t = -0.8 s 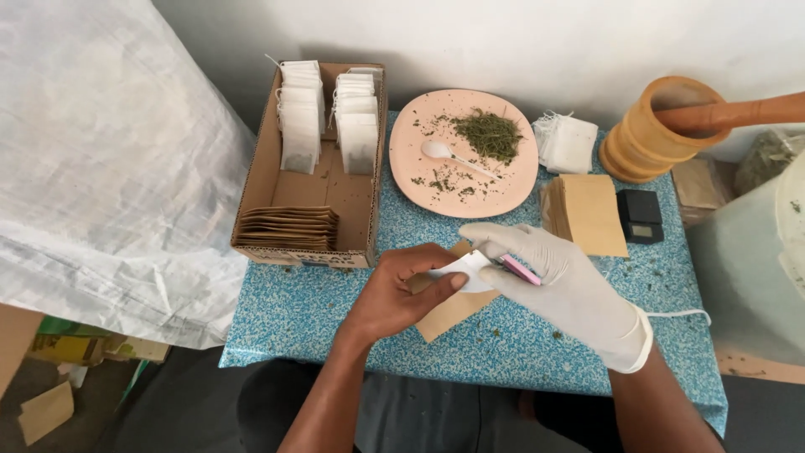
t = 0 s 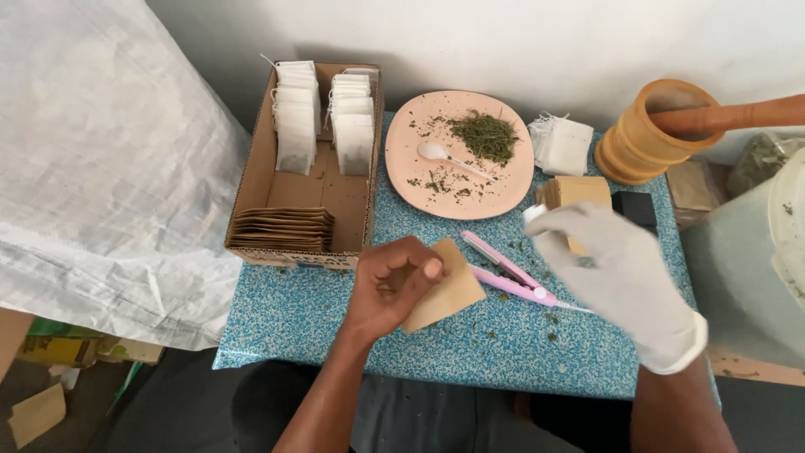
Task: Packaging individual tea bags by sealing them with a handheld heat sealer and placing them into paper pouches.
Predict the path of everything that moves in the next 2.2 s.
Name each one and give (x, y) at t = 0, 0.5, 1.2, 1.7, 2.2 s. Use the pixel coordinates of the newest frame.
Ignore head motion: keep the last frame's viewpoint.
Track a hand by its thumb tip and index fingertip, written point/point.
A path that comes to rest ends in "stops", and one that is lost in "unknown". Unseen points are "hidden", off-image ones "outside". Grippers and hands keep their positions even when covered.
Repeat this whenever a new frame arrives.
white tea bag: (536, 216) (474, 311) hidden hidden hidden
brown paper pouch: (445, 287) (444, 284) (460, 294) (460, 305) (473, 299)
left hand: (435, 268)/(442, 276) (445, 271)/(426, 295) (448, 258)/(443, 275) (456, 270)/(448, 288) (464, 287)/(453, 304)
right hand: (542, 237)/(526, 232) (458, 280)/(453, 283) (458, 272)/(462, 298) (466, 293)/(471, 306) (476, 288)/(483, 296)

